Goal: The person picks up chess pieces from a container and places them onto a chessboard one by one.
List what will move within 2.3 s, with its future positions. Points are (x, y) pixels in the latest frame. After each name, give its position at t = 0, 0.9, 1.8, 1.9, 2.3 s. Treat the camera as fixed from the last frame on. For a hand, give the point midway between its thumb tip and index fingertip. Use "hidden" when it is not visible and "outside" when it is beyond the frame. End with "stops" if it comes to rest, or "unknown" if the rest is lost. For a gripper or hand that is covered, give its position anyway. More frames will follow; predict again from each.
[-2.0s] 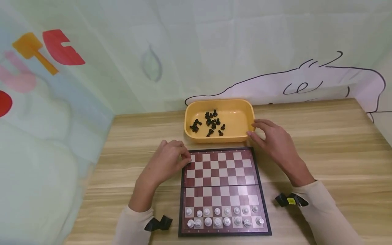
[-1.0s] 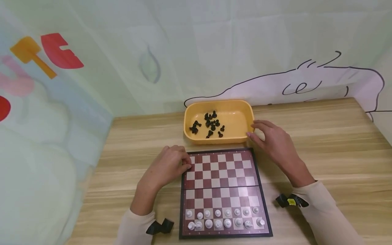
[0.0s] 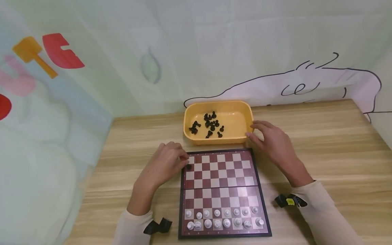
left hand: (181, 160) (183, 132) (190, 118) (190, 119) (191, 125)

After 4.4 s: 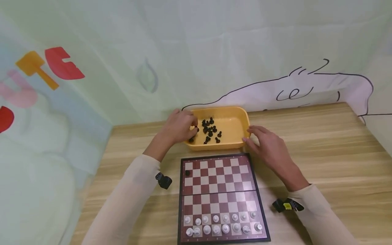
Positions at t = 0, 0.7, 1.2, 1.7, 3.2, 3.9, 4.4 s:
black chess rook: (196, 129) (192, 132) (192, 134) (191, 139) (189, 150) (186, 157) (187, 162)
left hand: (189, 128) (185, 133) (184, 136) (183, 141) (181, 150) (180, 156) (181, 160)

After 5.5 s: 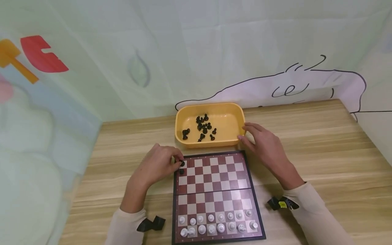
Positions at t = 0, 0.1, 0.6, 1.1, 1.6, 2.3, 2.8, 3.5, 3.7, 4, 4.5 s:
left hand: (175, 161) (175, 161) (176, 161) (175, 162) (174, 160) (173, 155) (174, 149) (173, 137) (173, 134) (174, 131) (177, 129)

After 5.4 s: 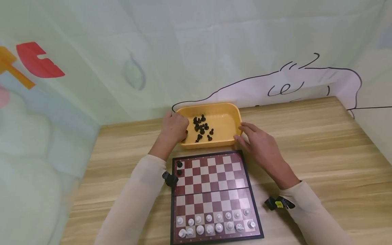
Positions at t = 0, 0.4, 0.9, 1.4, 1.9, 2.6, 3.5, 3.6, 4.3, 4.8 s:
black chess pawn: hidden hidden hidden (188, 131) (185, 131) (184, 137) (182, 141) (181, 142) (180, 151) (183, 156)
left hand: (177, 130) (177, 134) (177, 134) (182, 134) (181, 133) (181, 139) (175, 138) (175, 140) (174, 150) (177, 155)

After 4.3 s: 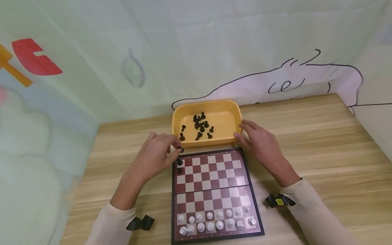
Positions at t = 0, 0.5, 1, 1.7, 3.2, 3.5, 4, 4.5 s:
black chess pawn: (181, 150) (183, 154) (184, 158) (186, 169) stops
left hand: (174, 148) (177, 153) (177, 159) (181, 168) (182, 169) (183, 168) (186, 150) (184, 137)

